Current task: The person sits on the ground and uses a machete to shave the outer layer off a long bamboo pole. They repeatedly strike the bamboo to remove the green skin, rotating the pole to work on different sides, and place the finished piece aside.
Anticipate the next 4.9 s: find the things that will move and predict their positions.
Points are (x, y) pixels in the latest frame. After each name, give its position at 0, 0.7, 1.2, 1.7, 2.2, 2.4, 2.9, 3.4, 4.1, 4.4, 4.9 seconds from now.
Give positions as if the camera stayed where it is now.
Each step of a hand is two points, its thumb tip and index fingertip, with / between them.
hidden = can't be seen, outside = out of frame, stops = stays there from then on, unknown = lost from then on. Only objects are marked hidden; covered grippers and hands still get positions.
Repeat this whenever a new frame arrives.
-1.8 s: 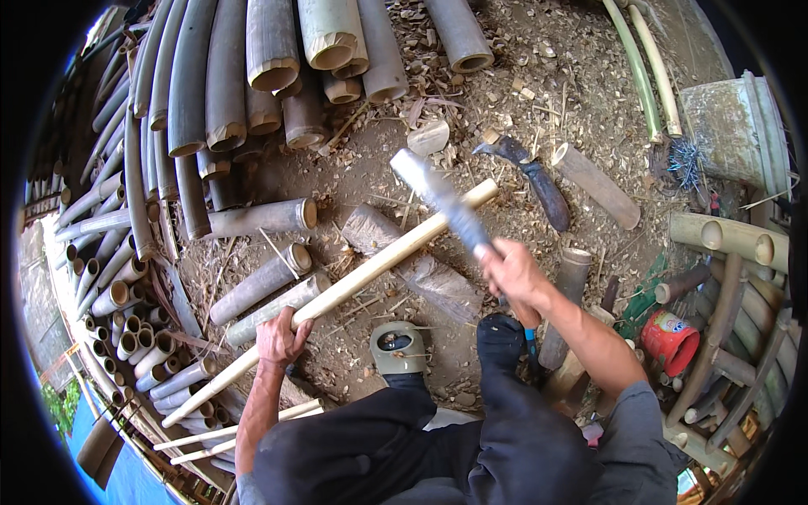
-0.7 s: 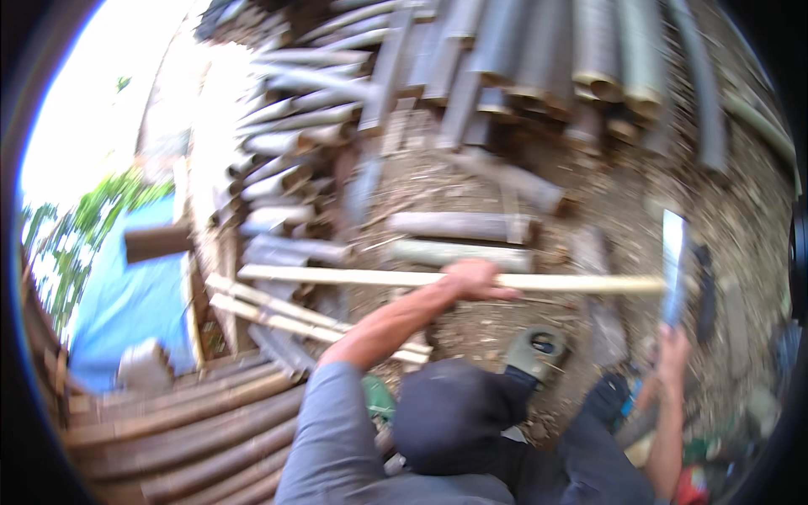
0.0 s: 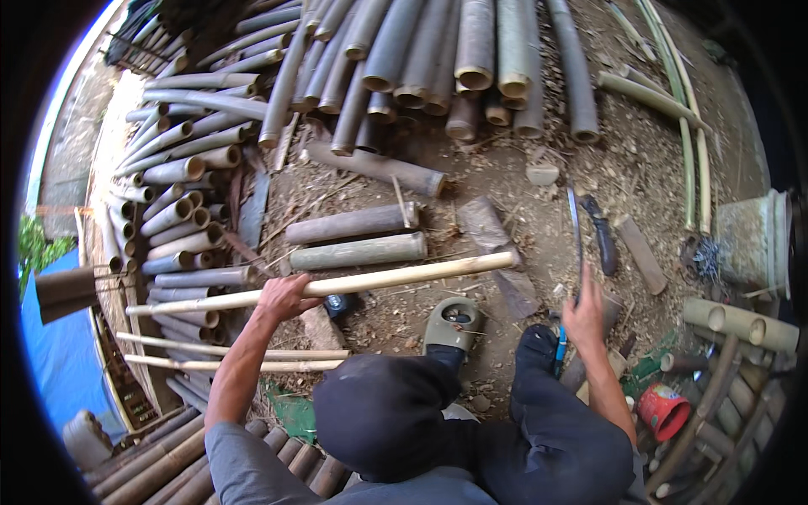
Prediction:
long pale bamboo pole: (322, 287) (326, 311) (341, 318) (348, 319) (321, 329) (325, 320) (346, 319) stops
machete with long blade: (578, 246) (545, 233) (544, 226) (526, 277) (533, 276) (526, 278) (494, 278) (490, 273) (488, 263) (490, 269) (495, 258)
left hand: (321, 302)/(305, 287) (319, 317)/(326, 303) (398, 321)/(399, 297) (414, 319)/(414, 290) (428, 326)/(428, 322) (412, 315)/(410, 305) (421, 320)/(408, 308) (419, 321)/(407, 310) (417, 320)/(409, 309) (413, 320)/(410, 309) (423, 321)/(413, 308)
right hand: (574, 297)/(592, 259) (486, 336)/(517, 296) (551, 274)/(565, 247) (535, 313)/(544, 299) (540, 317)/(547, 301) (535, 319)/(545, 301) (515, 319)/(523, 306) (511, 309)/(519, 298) stops

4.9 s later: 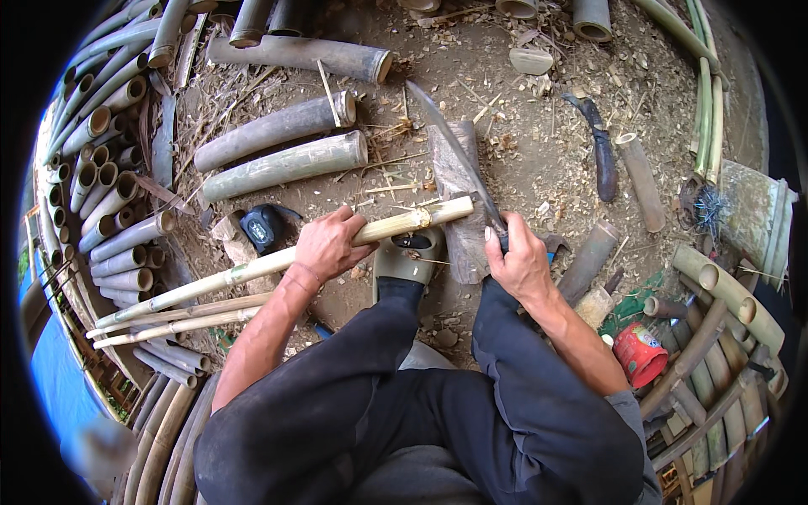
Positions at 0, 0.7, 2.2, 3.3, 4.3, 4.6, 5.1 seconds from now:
machete with long blade: (466, 164) (459, 185) (462, 181) (457, 158) (457, 161) (458, 164) (460, 179)
left hand: (372, 246)/(358, 230) (361, 249)/(358, 231) (374, 249)/(362, 233) (391, 244)/(365, 232) (386, 244)/(370, 228) (386, 245)/(370, 232) (385, 247)/(375, 219)

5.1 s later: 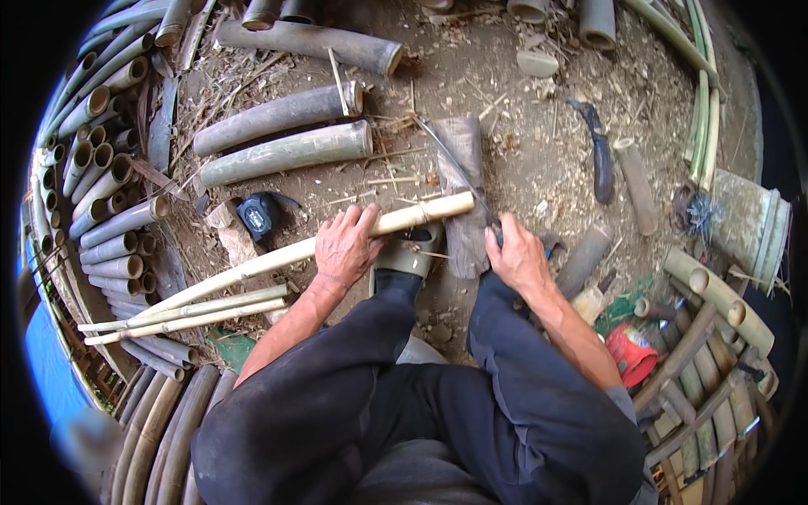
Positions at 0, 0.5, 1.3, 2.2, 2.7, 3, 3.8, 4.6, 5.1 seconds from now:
long pale bamboo pole: (290, 254) (293, 257) (292, 262) (296, 263) (296, 265) (295, 264) (291, 267) (202, 320) (171, 308)
machete with long blade: (461, 174) (465, 185) (462, 176) (462, 180) (452, 168) (457, 165) (453, 184) (509, 167) (509, 167)
left hand: (384, 239)/(375, 210) (387, 243)/(376, 222) (381, 246)/(377, 222) (387, 244)/(383, 219) (389, 240)/(380, 216) (394, 243)/(386, 216) (397, 241)/(388, 216) (435, 257)/(404, 246) (269, 287)/(249, 277)
right hand: (490, 233)/(501, 225) (487, 235)/(500, 224) (490, 234)/(500, 226) (492, 235)/(504, 228) (486, 237)/(500, 224) (488, 235)/(500, 226) (487, 238)/(501, 230) (484, 248)/(472, 211) (542, 245)/(549, 208)

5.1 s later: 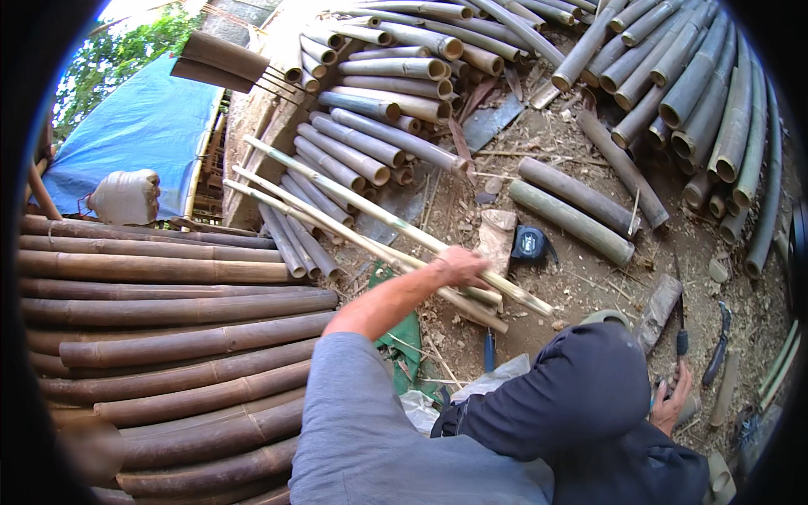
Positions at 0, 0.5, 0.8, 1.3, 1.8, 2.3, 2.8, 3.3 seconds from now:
long pale bamboo pole: (404, 229) (381, 228) (361, 220) (409, 211) (409, 211) (409, 211) hidden hidden
machete with long blade: (682, 318) (682, 318) (682, 318) (684, 303) (702, 311) (702, 311) (731, 344) (712, 453)
wooden chopping block: (658, 313) (658, 313) (658, 313) (658, 313) (658, 313) (673, 313) (651, 315) (674, 320)
left hand: (488, 290)/(473, 271) (451, 296)/(466, 267) (423, 281)/(432, 251) (537, 221)/(539, 192) (591, 238)/(612, 225) (626, 292)/(663, 271) (633, 326)/(620, 300) (637, 315)/(670, 302)
right hand: (666, 385)/(683, 362) (641, 434)/(660, 419) (643, 417)/(666, 402) (674, 350)/(688, 335) (625, 361)/(658, 350) (669, 340)/(684, 317) (690, 386)/(699, 385) (660, 482)/(664, 487)

